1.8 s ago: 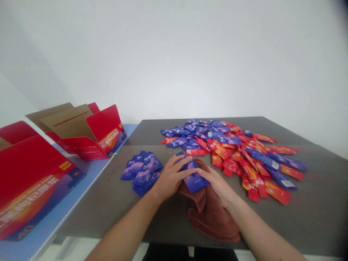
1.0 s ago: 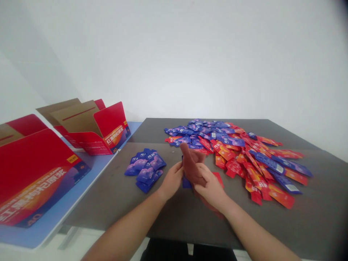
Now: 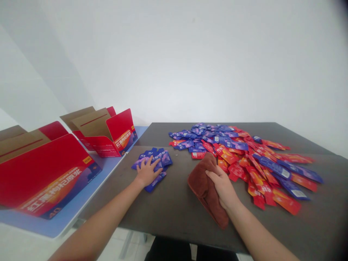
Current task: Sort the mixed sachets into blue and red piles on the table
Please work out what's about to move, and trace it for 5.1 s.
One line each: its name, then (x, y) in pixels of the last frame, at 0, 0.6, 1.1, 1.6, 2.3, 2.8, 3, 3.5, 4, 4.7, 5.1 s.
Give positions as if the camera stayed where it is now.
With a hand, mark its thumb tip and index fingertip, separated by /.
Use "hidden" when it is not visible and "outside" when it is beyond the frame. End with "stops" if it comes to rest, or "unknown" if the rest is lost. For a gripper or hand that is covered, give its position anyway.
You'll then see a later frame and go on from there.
brown cloth: (206, 187) (206, 184) (210, 183) (213, 163) (209, 195) (224, 168) (197, 166) (214, 194) (204, 184) (204, 183) (207, 182)
blue sachet: hidden hidden hidden (195, 162) (205, 168) (198, 173) (190, 189) (195, 183) (159, 172) hidden hidden
left hand: (162, 169)/(160, 159) (162, 173)/(161, 161) (187, 148)/(186, 143) (192, 160)/(196, 163) (201, 179)/(205, 168) (194, 172)/(195, 178) (196, 173)/(199, 178) (196, 173)/(198, 172) (163, 159)/(160, 158) (193, 152)/(194, 146) (183, 155)/(184, 158)
right hand: (205, 171)/(204, 165) (207, 171)/(206, 164) (212, 166)/(211, 160) (204, 172)/(205, 158) (208, 165)/(206, 157) (223, 167)/(222, 159) (196, 184)/(194, 171) (204, 169)/(201, 162) (206, 166)/(204, 163) (206, 164)/(202, 162) (214, 162)/(209, 159)

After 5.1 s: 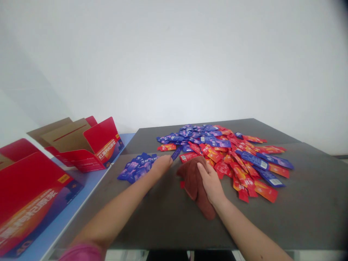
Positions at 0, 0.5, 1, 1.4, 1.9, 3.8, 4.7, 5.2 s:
brown cloth: (195, 184) (188, 165) (196, 194) (203, 200) (182, 171) (198, 181) (204, 196) (183, 170)
blue sachet: (176, 154) (183, 158) (193, 165) (190, 170) hidden hidden (154, 181) (154, 181)
left hand: (171, 159)/(173, 163) (188, 180)/(194, 180) (189, 187)/(193, 171) (186, 180)/(189, 183) (187, 184)/(190, 185) (185, 144)/(182, 142) (185, 182)/(189, 183) unknown
right hand: (199, 164)/(195, 161) (188, 174)/(186, 168) (191, 169)/(190, 163) (195, 166)/(190, 161) (184, 184)/(181, 175) (204, 161)/(197, 162) (195, 167)/(192, 163) (183, 183)/(181, 176)

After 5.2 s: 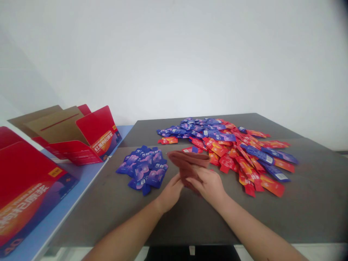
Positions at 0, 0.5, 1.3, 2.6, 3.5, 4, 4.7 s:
brown cloth: (188, 164) (205, 194) (184, 169) (203, 176) (205, 178) (207, 176) (213, 174)
blue sachet: hidden hidden hidden hidden hidden (177, 144) (193, 172)
right hand: (188, 178)/(185, 170) (196, 165)/(193, 158) (193, 178)/(189, 168) (207, 157)/(199, 161) (210, 155)/(201, 157) (216, 153)/(207, 154) (214, 152)/(209, 154)

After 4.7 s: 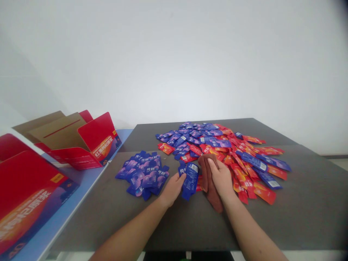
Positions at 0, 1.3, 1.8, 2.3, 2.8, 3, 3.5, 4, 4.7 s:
brown cloth: (209, 181) (196, 205) (191, 174) (199, 191) (197, 191) (194, 192) (184, 177) (199, 205) (205, 182)
blue sachet: (190, 178) (183, 176) (158, 169) (138, 162) hidden hidden hidden hidden hidden
blue sachet: hidden hidden hidden (180, 184) (180, 184) (178, 180) (186, 177) (196, 174) (178, 177)
left hand: (188, 175)/(190, 175) (176, 163)/(179, 164) (180, 165)/(185, 167) (143, 156)/(145, 154) (181, 185)/(178, 178) (186, 183)/(186, 186) (186, 182)/(192, 181) (195, 196)/(201, 183) (178, 188)/(180, 195)
right hand: (209, 160)/(206, 160) (187, 179)/(184, 173) (190, 185)/(185, 180) (196, 173)/(193, 170) (194, 172)/(192, 169) (189, 174)/(186, 171) (187, 181)/(183, 175) (191, 178)/(188, 171) (212, 168)/(205, 162)

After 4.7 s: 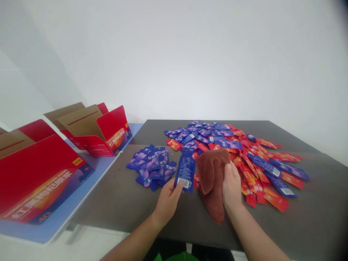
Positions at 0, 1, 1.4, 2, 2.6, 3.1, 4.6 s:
brown cloth: (212, 180) (205, 188) (204, 183) (204, 178) (207, 186) (209, 184) (200, 204)
blue sachet: (185, 171) (157, 165) hidden hidden hidden hidden hidden
blue sachet: hidden hidden hidden hidden hidden (183, 159) (189, 171)
left hand: (185, 182)/(186, 189) (155, 168)/(154, 169) (172, 137)/(170, 132) (197, 138)/(195, 135) (202, 154)/(194, 149) (183, 151)/(193, 155) (186, 170)/(184, 174)
right hand: (221, 167)/(213, 160) (208, 165)/(202, 167) (209, 165)/(202, 165) (208, 165)/(201, 168) (211, 161)/(203, 162) (215, 162)/(208, 160) (201, 170)/(193, 171)

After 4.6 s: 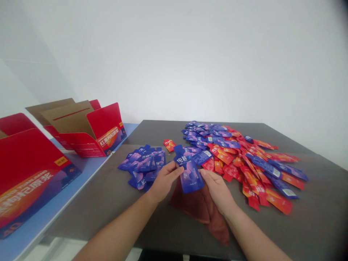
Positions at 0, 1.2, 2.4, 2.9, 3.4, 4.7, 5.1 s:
brown cloth: (201, 207) (213, 200) (193, 210) (193, 210) (195, 207) (212, 210) (218, 186)
blue sachet: (188, 171) (196, 175) (153, 150) (143, 153) hidden hidden hidden
red sachet: (170, 146) (170, 146) (170, 146) (170, 146) (171, 145) (204, 170) (196, 167)
left hand: (185, 169)/(183, 174) (189, 171)/(184, 179) (155, 158)/(154, 150) (141, 155)/(141, 152) (176, 143)/(174, 140) (195, 183)/(197, 178) (195, 182)/(196, 185)
right hand: (201, 170)/(192, 171) (206, 165)/(202, 164) (196, 172)/(188, 180) (196, 172)/(188, 180) (197, 170)/(190, 181) (211, 164)/(202, 167) (232, 163)/(221, 158)

